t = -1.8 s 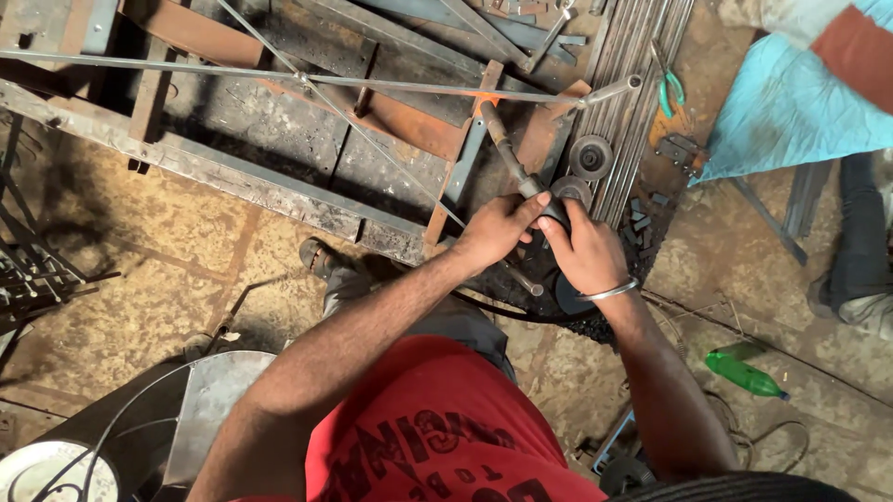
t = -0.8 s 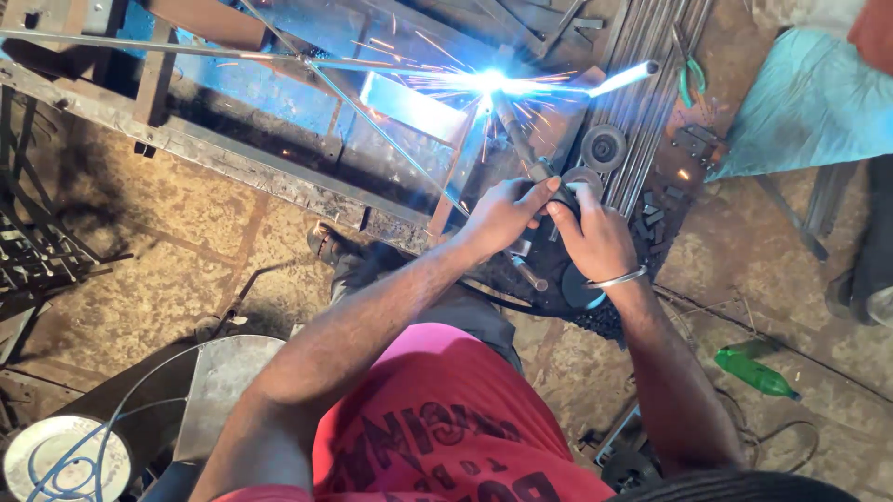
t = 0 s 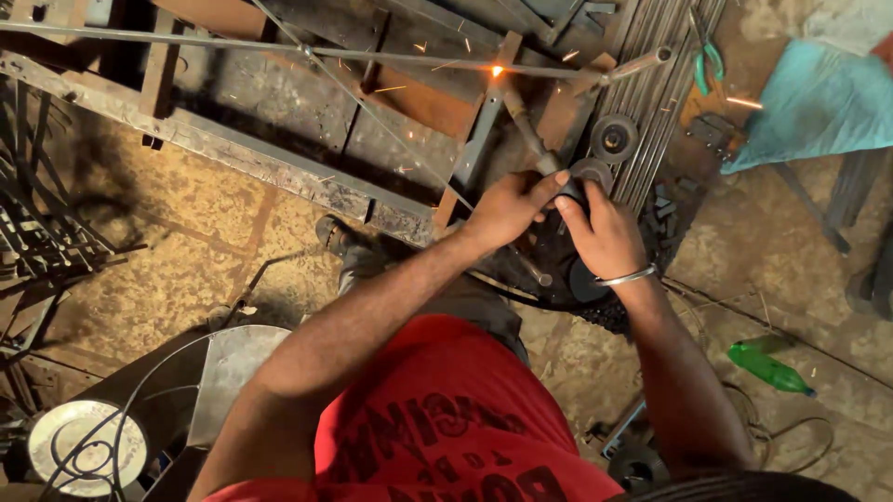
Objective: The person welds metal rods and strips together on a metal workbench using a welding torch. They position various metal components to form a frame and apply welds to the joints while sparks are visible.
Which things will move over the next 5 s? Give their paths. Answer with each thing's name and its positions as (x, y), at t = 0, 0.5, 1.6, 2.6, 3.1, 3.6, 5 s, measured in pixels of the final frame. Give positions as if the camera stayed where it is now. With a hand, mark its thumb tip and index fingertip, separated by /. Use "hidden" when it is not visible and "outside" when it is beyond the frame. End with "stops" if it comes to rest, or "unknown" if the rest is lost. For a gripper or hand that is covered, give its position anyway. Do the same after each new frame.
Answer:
welding torch: (551, 165) (557, 175) (561, 183) (560, 183) (563, 185) (612, 194) (588, 209)
left hand: (562, 177)/(551, 201) (570, 187)/(559, 212) (574, 200)/(561, 214) (571, 199)/(561, 218) (573, 199)/(557, 218) (620, 284)/(601, 198) (609, 273)/(586, 195)
right hand: (561, 199)/(578, 182) (565, 210)/(584, 200) (569, 218)/(586, 210) (566, 217)/(584, 214) (566, 215)/(584, 204) (630, 219)/(641, 248) (602, 219)/(620, 255)

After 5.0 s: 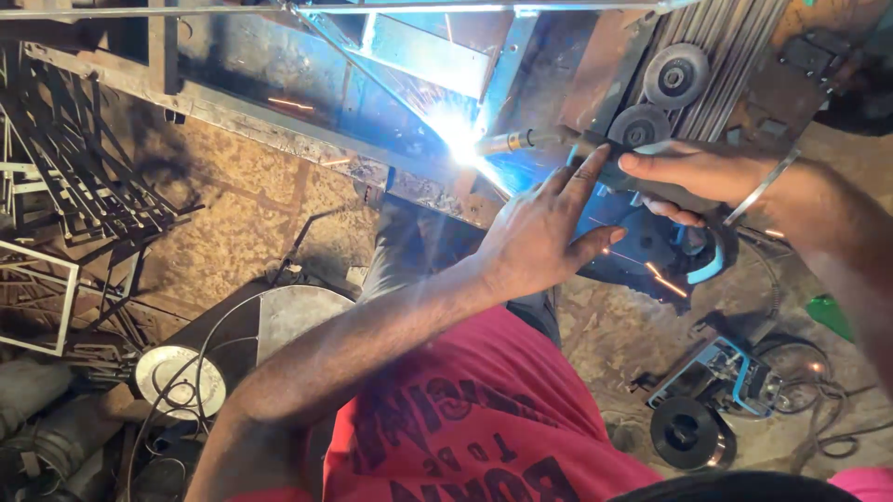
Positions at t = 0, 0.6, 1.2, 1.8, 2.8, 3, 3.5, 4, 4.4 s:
welding torch: (603, 153) (601, 144) (599, 155) (606, 158) (604, 158) (601, 158) (597, 160) (623, 192) (639, 344)
left hand: (621, 238)/(595, 140) (617, 232)/(596, 136) (618, 224)/(593, 131) (617, 228)/(601, 133) (620, 231)/(606, 137) (620, 231)/(607, 138) (621, 233)/(609, 142) (584, 274)/(588, 196) (327, 203)/(337, 181)
right hand: (624, 162)/(650, 202) (626, 159)/(646, 201) (627, 152)/(640, 195) (623, 151)/(643, 196) (625, 155)/(649, 199) (623, 155)/(645, 197) (629, 153)/(660, 206) (673, 190)/(684, 242) (701, 353)/(649, 306)

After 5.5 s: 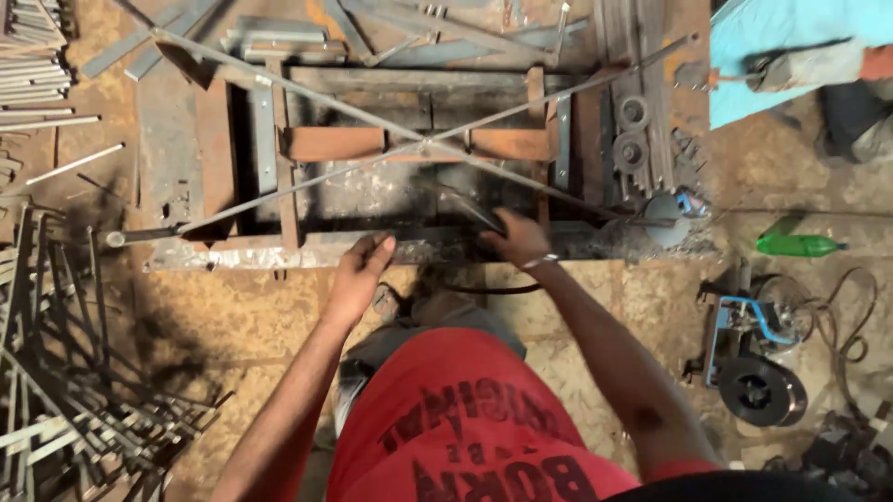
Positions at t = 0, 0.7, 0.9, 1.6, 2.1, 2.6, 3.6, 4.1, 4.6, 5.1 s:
welding torch: (486, 218) (555, 167) (563, 161) stops
X-shaped welded metal frame: (426, 141) (426, 141) (426, 141) (426, 141) (494, 100) (481, 70) (255, 377) outside outside outside
left hand: (387, 246)/(384, 238) (398, 241)/(396, 240) (398, 230)/(395, 225) (287, 195)/(235, 172) (276, 172)/(269, 178) (255, 166)/(274, 184) outside outside outside outside
right hand: (483, 234)/(496, 212) (525, 222)/(529, 195) (530, 232)/(534, 200) (689, 209)/(711, 211) (706, 145)/(702, 150) (730, 56)/(710, 76) (369, 30)/(374, 42) (121, 272)/(134, 271) (48, 471)/(56, 467) outside

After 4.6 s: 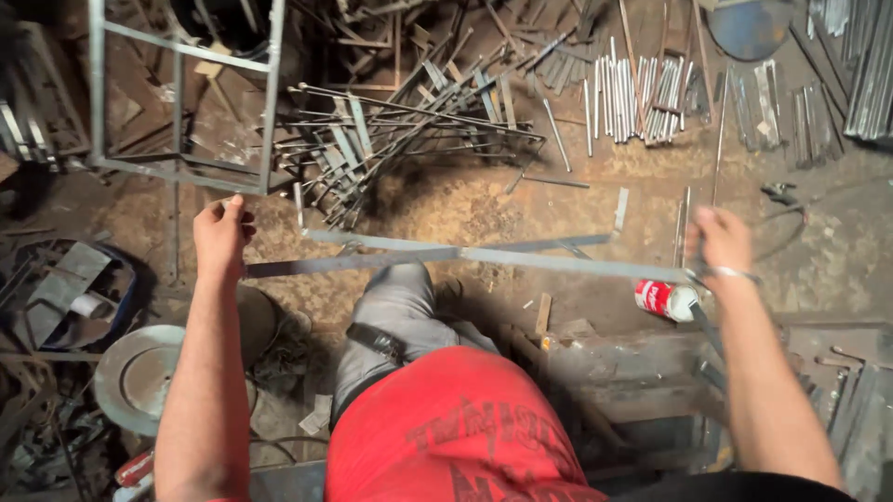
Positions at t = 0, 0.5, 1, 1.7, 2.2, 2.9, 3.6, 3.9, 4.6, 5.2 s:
X-shaped welded metal frame: (462, 252) (394, 188) (424, 171) (805, 257) stops
left hand: (238, 197)/(245, 208) (199, 177)/(193, 194) (242, 116)/(229, 112) (404, 258)/(392, 244) (471, 317)/(460, 299) (575, 365)/(565, 349) (762, 429)/(744, 409) outside outside outside
right hand: (700, 212)/(694, 211) (534, 53)/(536, 41) (540, 24)/(555, 1) (510, 329)/(525, 304) (596, 501)/(598, 472) outside outside outside outside outside

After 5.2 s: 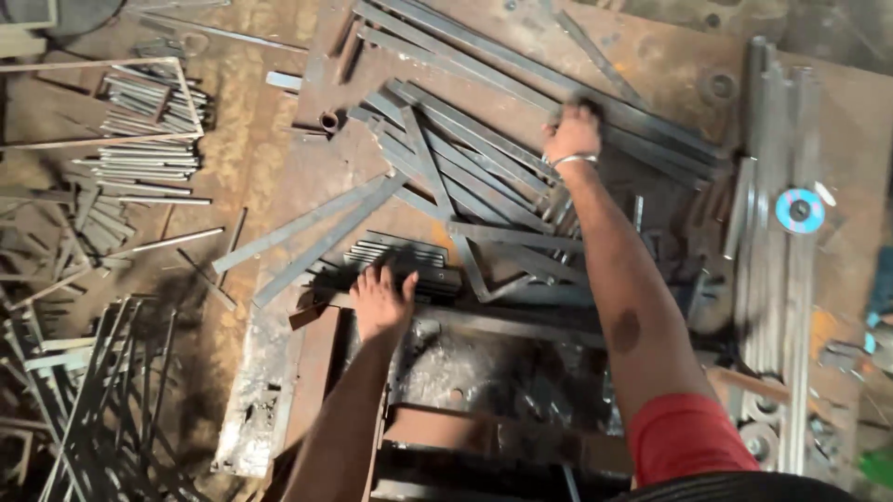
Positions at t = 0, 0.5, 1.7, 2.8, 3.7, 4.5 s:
long flat metal strip with rod ends: (537, 98) (524, 93) outside outside outside outside
left hand: (414, 273)/(387, 259) (415, 272)/(385, 263) (319, 484)/(274, 436) outside outside outside
right hand: (544, 128)/(563, 111) (529, 113)/(535, 82) outside outside outside/(617, 494) outside/(602, 499)

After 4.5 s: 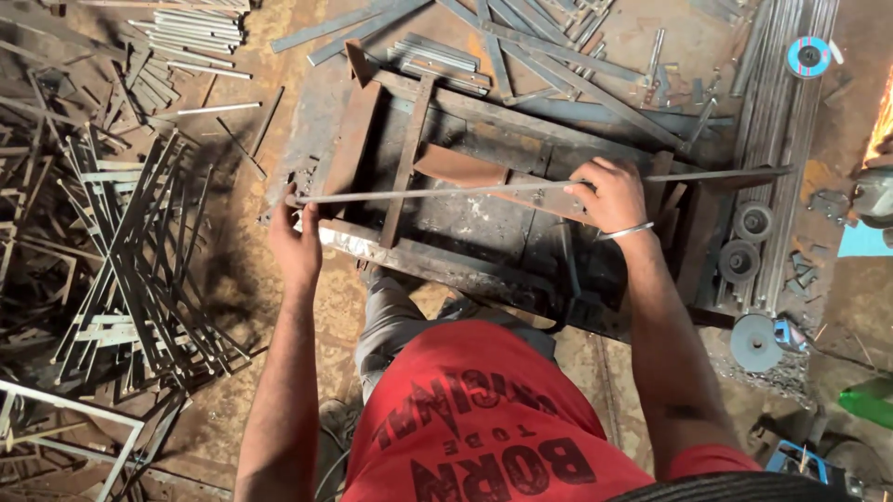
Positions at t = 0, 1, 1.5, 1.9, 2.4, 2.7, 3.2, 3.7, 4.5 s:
long flat metal strip with rod ends: (537, 187) (542, 192) (553, 198) (551, 196) (541, 197) (539, 196) (547, 182) (547, 186) (535, 186)
left hand: (310, 204)/(294, 187) (318, 207)/(299, 181) (312, 206)/(312, 200) (313, 206)/(309, 197) (325, 204)/(315, 193) (309, 202)/(296, 187) (389, 196)/(355, 186) (394, 185)/(363, 179) (384, 136)/(354, 156)
right hand: (567, 185)/(578, 182) (566, 194)/(576, 191) (568, 197)/(578, 194) (567, 194)/(576, 192) (568, 199)/(576, 197) (579, 179)/(586, 175) (573, 182)/(585, 180) (609, 163)/(614, 151) (666, 136)/(687, 138)

